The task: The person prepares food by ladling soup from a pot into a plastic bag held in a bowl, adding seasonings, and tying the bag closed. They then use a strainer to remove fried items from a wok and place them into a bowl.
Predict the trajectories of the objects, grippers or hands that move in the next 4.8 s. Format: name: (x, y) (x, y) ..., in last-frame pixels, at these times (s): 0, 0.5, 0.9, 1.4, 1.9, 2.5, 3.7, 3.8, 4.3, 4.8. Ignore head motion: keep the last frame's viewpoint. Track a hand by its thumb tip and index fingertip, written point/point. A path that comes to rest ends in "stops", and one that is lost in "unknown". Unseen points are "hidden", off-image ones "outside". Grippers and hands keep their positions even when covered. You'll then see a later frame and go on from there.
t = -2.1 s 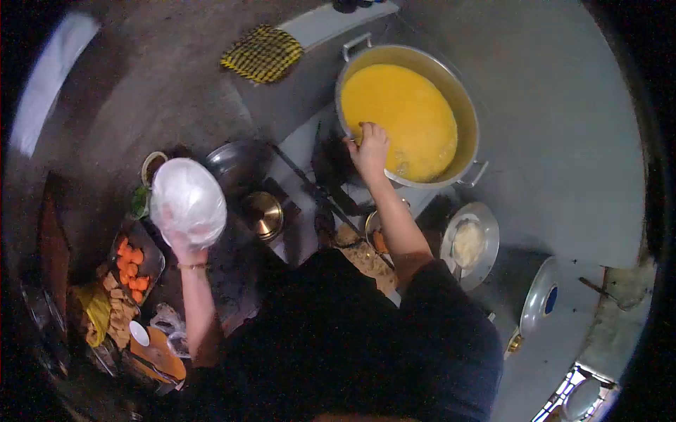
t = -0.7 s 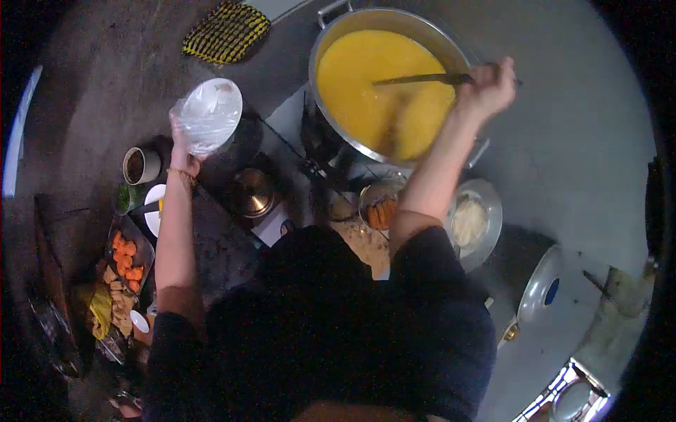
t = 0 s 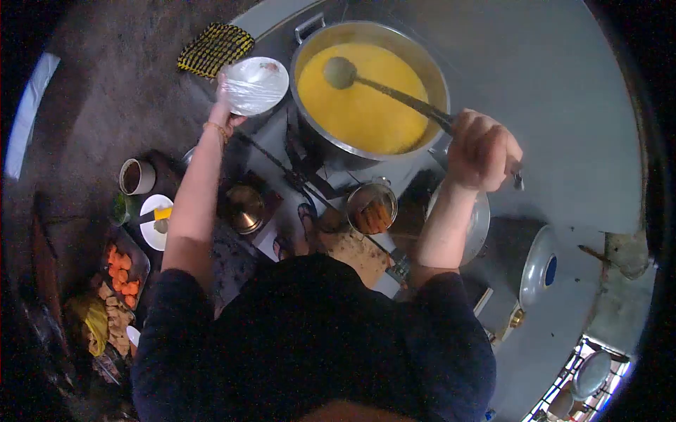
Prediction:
white ceramic bowl: (257, 85) (278, 84) (297, 74) (336, 66) (295, 63) (321, 68) (319, 64) (327, 68) (279, 84) (168, 239)
long metal ladle: (407, 99) (435, 110) (464, 109) (493, 106) (440, 105) (487, 99) (479, 89) (478, 92) (426, 84) (350, 78)
clear plastic bag: (250, 90) (272, 86) (291, 76) (331, 65) (292, 65) (318, 68) (316, 65) (324, 67) (278, 86) (170, 237)
left hand: (223, 76)/(241, 87) (250, 70)/(259, 85) (271, 60)/(279, 76) (314, 47)/(318, 65) (268, 49)/(277, 65) (298, 57)/(300, 70) (293, 50)/(298, 67) (300, 50)/(308, 66) (241, 84)/(254, 82) (149, 252)/(150, 241)
right hand: (505, 136)/(484, 151) (538, 122)/(519, 139) (587, 171)/(567, 184) (619, 262)/(598, 255) (542, 118)/(524, 138) (625, 223)/(603, 228) (621, 208)/(599, 215) (623, 219)/(601, 225) (517, 110)/(510, 123) (186, 95)/(197, 83)

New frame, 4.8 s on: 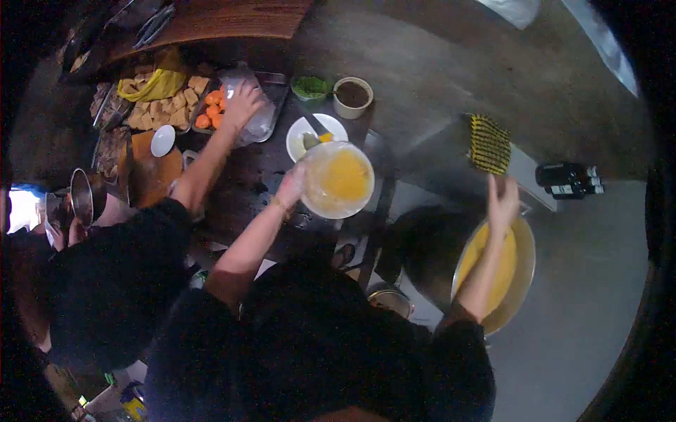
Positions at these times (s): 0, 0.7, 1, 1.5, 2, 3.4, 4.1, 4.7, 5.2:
white ceramic bowl: (336, 179) (274, 147) (277, 130) (301, 111) (304, 117) (258, 196) stops
long metal ladle: (512, 283) (484, 231) stops
clear plastic bag: (335, 178) (274, 147) (277, 129) (300, 111) (302, 118) (287, 195) (268, 195) (261, 205) (272, 207)
left hand: (309, 158)/(315, 151) (243, 135)/(251, 133) (249, 116)/(254, 116) (275, 92)/(282, 96) (276, 95)/(284, 100) (278, 177)/(291, 184) (283, 207)/(263, 189) (257, 215)/(242, 192) (284, 194)/(282, 183)
right hand: (487, 177)/(495, 180) (326, 95)/(328, 97) (336, 97)/(337, 98) (371, 109)/(370, 103) (378, 108)/(376, 107) (299, 168)/(302, 165) (258, 167)/(263, 172) (267, 209)/(251, 201) (270, 205)/(258, 198)

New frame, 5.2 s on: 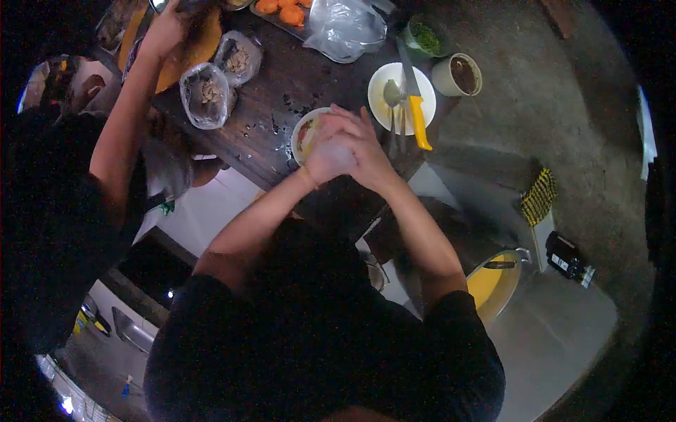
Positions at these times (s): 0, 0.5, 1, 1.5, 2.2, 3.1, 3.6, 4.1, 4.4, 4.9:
clear plastic bag: (336, 156) (333, 155) (325, 150) (326, 164) (324, 166) (322, 167) (295, 108) (293, 87) stops
clear plastic bag: hidden hidden hidden hidden hidden hidden (345, 2) (385, 49) (441, 220) (333, 299)
left hand: (354, 145)/(359, 130) (336, 152)/(340, 147) (317, 140)/(326, 141) (315, 141)/(327, 141) (314, 133)/(329, 134) (323, 136)/(322, 127) (310, 58)/(309, 47) (339, 39)/(334, 8) (419, 185)/(432, 169) (328, 293)/(326, 292)
right hand: (338, 155)/(328, 139) (367, 121)/(367, 127) (327, 152)/(332, 165) (344, 147)/(344, 142) (337, 155)/(344, 147) (329, 151)/(327, 139) (357, 0)/outside (394, 25)/(391, 23) (489, 214)/(484, 203) (292, 306)/(287, 306)

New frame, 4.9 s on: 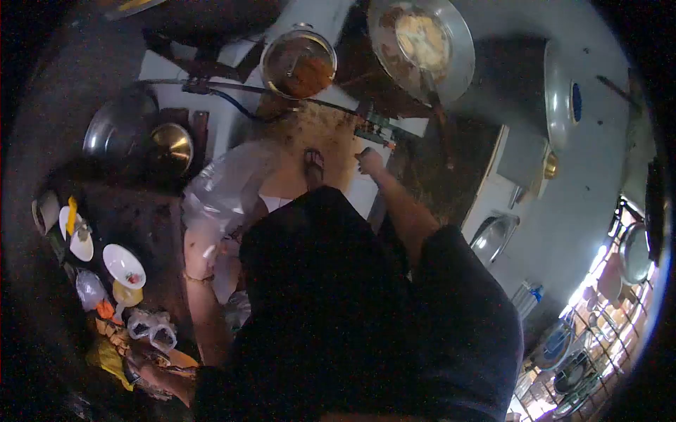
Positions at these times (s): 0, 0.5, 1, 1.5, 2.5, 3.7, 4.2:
white ceramic bowl: (124, 266) (124, 266) (124, 266) (124, 266) (97, 276) (91, 296) (69, 275)
clear plastic bag: (230, 188) (258, 175) (223, 169) (115, 315) (129, 315) (87, 302) (66, 293)
left hand: (206, 224)/(212, 218) (220, 190)/(225, 190) (195, 208)/(199, 201) (86, 305)/(88, 297) (152, 330)/(135, 340) (97, 304)/(98, 296) (80, 292)/(78, 286)
right hand: (351, 152)/(355, 157) (375, 132)/(375, 132) (302, 136)/(306, 125) (95, 308)/(101, 303) (89, 267)/(87, 260) (84, 292)/(85, 288) (71, 308)/(68, 306)

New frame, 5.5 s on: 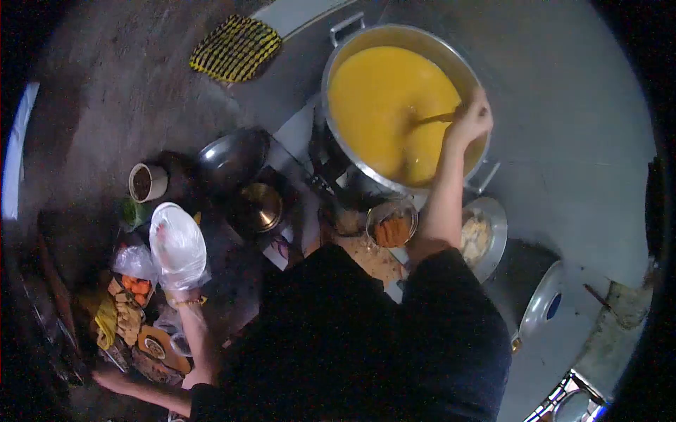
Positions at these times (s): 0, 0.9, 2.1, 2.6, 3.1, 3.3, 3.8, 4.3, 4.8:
white ceramic bowl: (177, 243) (223, 146) (354, 88) (373, 79) (310, 78) (313, 86) (362, 78) (319, 70) (340, 82)
long metal ladle: (441, 118) (508, 186) (542, 169) (558, 178) (498, 156) (513, 156) (549, 169) (495, 157) (535, 149)
clear plastic bag: (180, 251) (219, 154) (347, 86) (367, 79) (306, 81) (309, 88) (358, 78) (314, 73) (336, 83)
left hand: (154, 272)/(154, 262) (197, 149)/(203, 143) (333, 81)/(332, 84) (349, 64)/(352, 66) (282, 76)/(281, 74) (290, 84)/(290, 85) (336, 70)/(338, 74) (279, 60)/(287, 64) (310, 79)/(317, 81)
right hand: (464, 92)/(458, 99) (573, 279)/(559, 265) (624, 289)/(604, 296) (605, 361)/(593, 348) (594, 195)/(572, 210) (614, 225)/(594, 240) (619, 348)/(605, 338) (592, 193)/(569, 205) (632, 291)/(611, 297)

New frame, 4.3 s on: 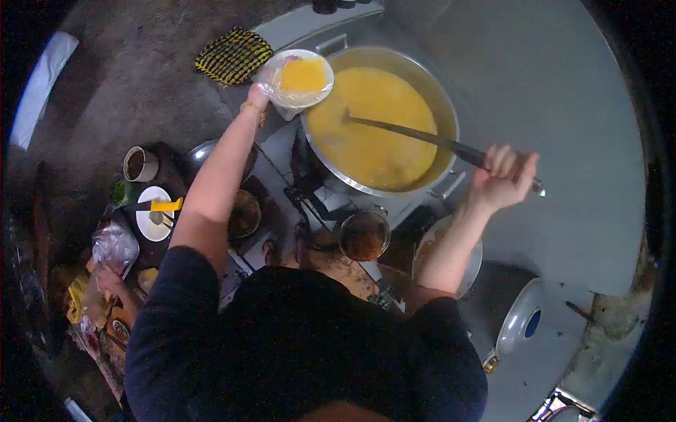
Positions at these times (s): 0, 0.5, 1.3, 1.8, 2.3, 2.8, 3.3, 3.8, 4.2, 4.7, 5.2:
white ceramic bowl: (299, 78) (315, 90) (245, 162) (188, 269) (181, 266) stops
long metal ladle: (435, 139) (486, 142) (373, 137) (224, 175) (224, 175) (224, 175) (224, 175) hidden hidden hidden hidden
clear plastic bag: (295, 81) (312, 91) (244, 164) (191, 270) (185, 265) (179, 268) (180, 268) (181, 268) (182, 267) (179, 268) (178, 276)
left hand: (266, 67)/(274, 72) (291, 85)/(297, 89) (224, 168)/(219, 156) (175, 273)/(174, 264) (170, 277)/(172, 275) (171, 285)/(169, 281) (172, 289)/(170, 285) (177, 288)/(172, 283) (176, 287)/(173, 280) (173, 285)/(170, 277) (175, 292)/(172, 284)
right hand: (536, 159)/(514, 176) (611, 263)/(585, 273) (442, 128)/(452, 143) (199, 124)/(208, 113) (135, 172)/(141, 165) (138, 170)/(140, 171) (153, 232)/(144, 232) (119, 193)/(120, 193) (124, 183)/(124, 184) (149, 226)/(143, 228) (118, 234)/(115, 232)

